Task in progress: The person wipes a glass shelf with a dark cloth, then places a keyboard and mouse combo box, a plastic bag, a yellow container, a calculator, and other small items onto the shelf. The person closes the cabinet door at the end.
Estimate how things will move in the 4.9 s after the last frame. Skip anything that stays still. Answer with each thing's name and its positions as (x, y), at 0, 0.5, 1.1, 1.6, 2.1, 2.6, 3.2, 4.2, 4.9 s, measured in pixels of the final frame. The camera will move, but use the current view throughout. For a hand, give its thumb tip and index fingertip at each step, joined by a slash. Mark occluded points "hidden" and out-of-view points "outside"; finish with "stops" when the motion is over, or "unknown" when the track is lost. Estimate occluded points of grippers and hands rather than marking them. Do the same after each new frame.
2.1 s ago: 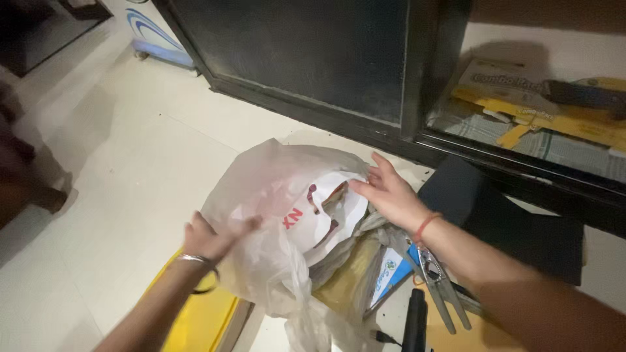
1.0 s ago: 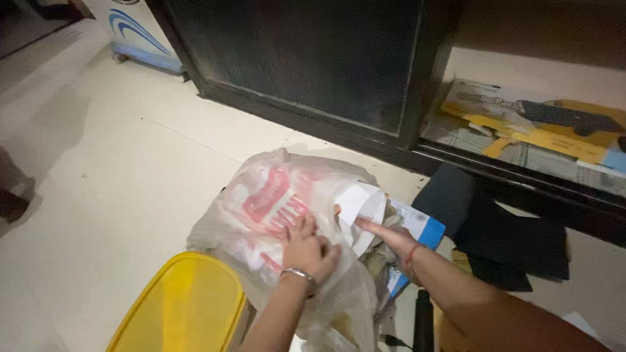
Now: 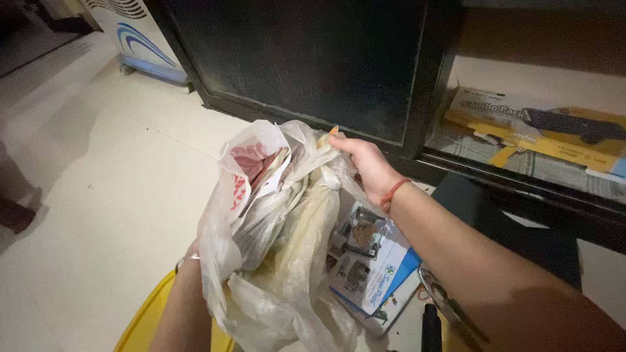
translucent plastic bag with red print: (279, 225) (280, 237) (282, 227) (369, 208) (432, 216) (428, 230) (402, 228) (558, 181) (503, 120)
left hand: (248, 202)/(249, 205) (263, 216)/(244, 185) (262, 202)/(249, 186) (335, 222)/(333, 222) (466, 259)/(443, 268) (374, 165)/(353, 179) (337, 214)/(320, 226) (431, 204)/(427, 199) (472, 148)/(474, 101)
right hand: (333, 133)/(318, 146) (345, 195)/(326, 202) (328, 214)/(323, 210) (451, 187)/(435, 174) (552, 220)/(532, 211) (533, 250)/(531, 252) (522, 242)/(517, 237) outside/(625, 182) (605, 140)/(601, 152)

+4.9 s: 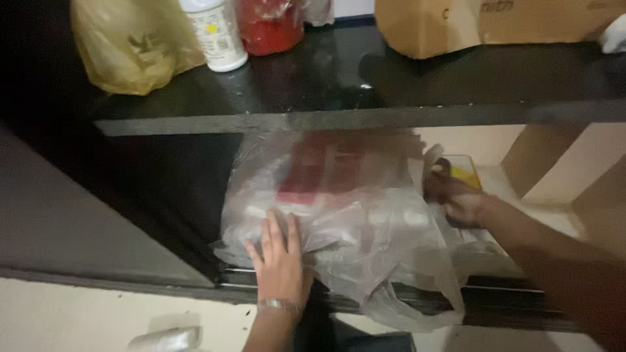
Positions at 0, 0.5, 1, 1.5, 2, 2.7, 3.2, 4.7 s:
translucent plastic bag with red print: (337, 205) (323, 206) (328, 201) (333, 214) (321, 218) (334, 208) (341, 188) (335, 237)
left hand: (309, 267)/(288, 209) (333, 246)/(335, 210) (403, 249)/(389, 240) (380, 279)/(359, 230) (433, 320)/(415, 276) (383, 281)/(382, 223) (312, 255)/(311, 187) outside
right hand: (435, 195)/(437, 202) (416, 245)/(415, 221) (437, 215)/(433, 205) (428, 271)/(425, 281) (412, 285)/(414, 286) (464, 234)/(466, 227) (440, 219)/(440, 221) outside

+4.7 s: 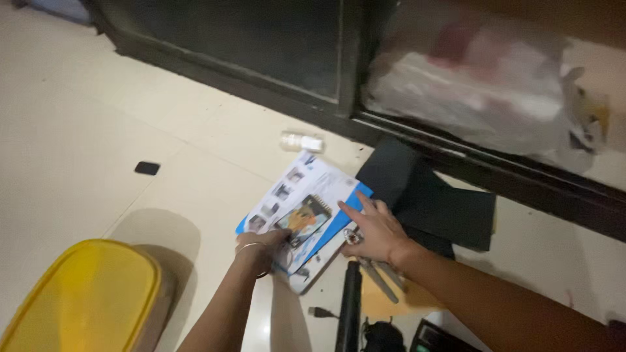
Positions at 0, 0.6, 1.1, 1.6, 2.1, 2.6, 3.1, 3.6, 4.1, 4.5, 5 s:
container with yellow lid: (86, 301) (86, 301) (105, 323) (332, 219) (354, 202) (389, 168) (562, 149) outside outside outside outside
left hand: (285, 231)/(257, 246) (111, 265)/(144, 228) (160, 250)/(162, 249) (296, 187)/(315, 176) (296, 163)/(263, 155) (263, 163)/(255, 174) (416, 144)/(390, 126) (534, 120)/(509, 76) outside/(598, 76) (581, 106)/(576, 88) (570, 123)/(558, 92)
right hand: (346, 254)/(342, 200) (321, 198)/(331, 143) (333, 195)/(351, 145) (322, 209)/(337, 155) (377, 197)/(377, 191) (418, 152)/(420, 157) (599, 151)/(591, 157) outside outside outside outside

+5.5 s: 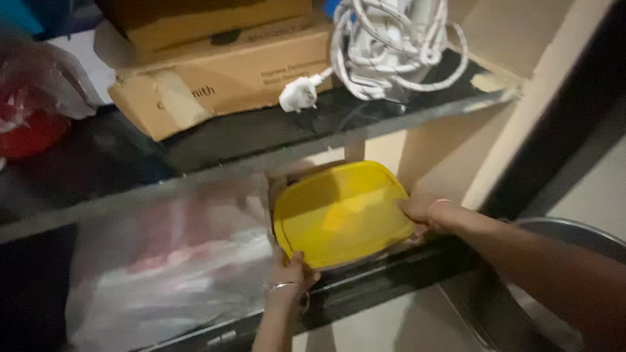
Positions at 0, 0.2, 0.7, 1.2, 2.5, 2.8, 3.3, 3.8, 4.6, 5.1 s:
translucent plastic bag with red print: (171, 262) (171, 262) (171, 262) (171, 262) (166, 277) (174, 268) (170, 261) (174, 267) (163, 296) (142, 308)
container with yellow lid: (342, 215) (343, 216) (333, 214) (335, 216) (314, 232) stops
left hand: (300, 250)/(291, 243) (298, 251)/(284, 239) (297, 249)/(289, 249) (277, 289)/(254, 281) (235, 275)/(217, 252) (218, 265)/(206, 264) (183, 280)/(179, 268) (187, 287)/(186, 257) (240, 270)/(218, 208) (237, 218)/(212, 169)
right hand: (397, 202)/(399, 209) (399, 212)/(406, 212) (387, 205)/(389, 206) (348, 288)/(318, 245) (274, 187)/(282, 182) (266, 187)/(274, 184) (249, 192)/(258, 188) (250, 191)/(257, 185) (254, 185)/(260, 175) (252, 186)/(258, 175)

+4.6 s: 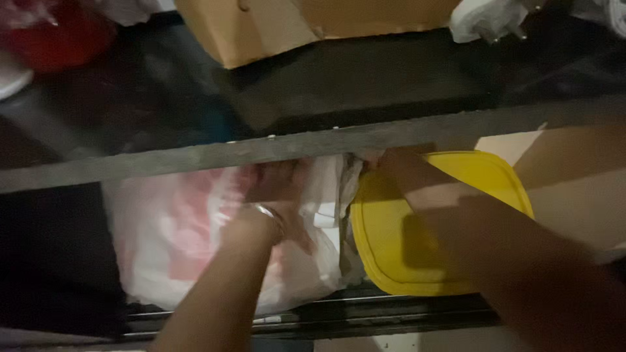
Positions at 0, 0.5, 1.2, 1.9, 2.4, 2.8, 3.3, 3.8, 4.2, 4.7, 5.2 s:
translucent plastic bag with red print: (225, 235) (205, 238) (204, 220) (197, 231) (189, 227) (197, 231) (189, 242) (184, 245) (166, 241) (150, 246) (218, 238)
yellow keyboard and mouse combo box: hidden hidden hidden hidden hidden hidden (363, 154) (375, 152) (323, 154) (493, 231) outside
left hand: (320, 237)/(301, 155) (322, 172)/(301, 103) (315, 156)/(304, 97) (299, 158)/(296, 112) (287, 178)/(288, 134) (293, 196)/(305, 146) (278, 200)/(298, 171) (285, 219)/(285, 188) (272, 225)/(280, 199) (282, 208)/(283, 175) (314, 279)/(317, 226)
right hand: (340, 131)/(346, 118) (336, 131)/(343, 118) (332, 133)/(340, 119) (340, 150)/(349, 132) (342, 158)/(351, 138) (341, 160)/(350, 139) (331, 162)/(341, 139) (371, 154)/(389, 124) (412, 166)/(417, 131) outside outside

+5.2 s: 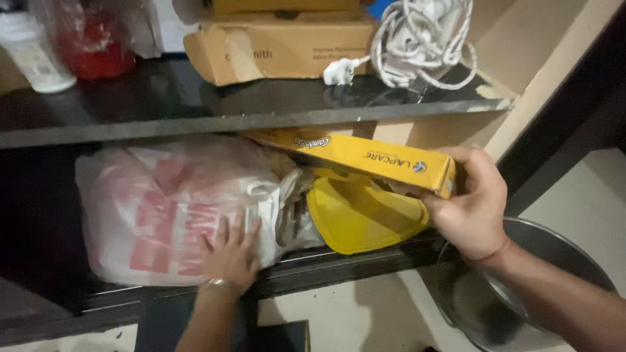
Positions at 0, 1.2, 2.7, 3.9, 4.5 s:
translucent plastic bag with red print: (186, 210) (159, 228) (184, 213) (213, 191) (220, 185)
container with yellow lid: (370, 213) (370, 213) (366, 241) (363, 208) (364, 183)
yellow keyboard and mouse combo box: (347, 158) (352, 185) (342, 267) stops
left hand: (255, 251)/(256, 212) (175, 186)/(199, 197) (187, 287)/(184, 243) (281, 240)/(276, 207) (323, 187)/(295, 191)
right hand: (414, 188)/(433, 161) (533, 181)/(571, 129) (315, 247)/(312, 224) (316, 252)/(310, 216) (342, 165)/(351, 149)

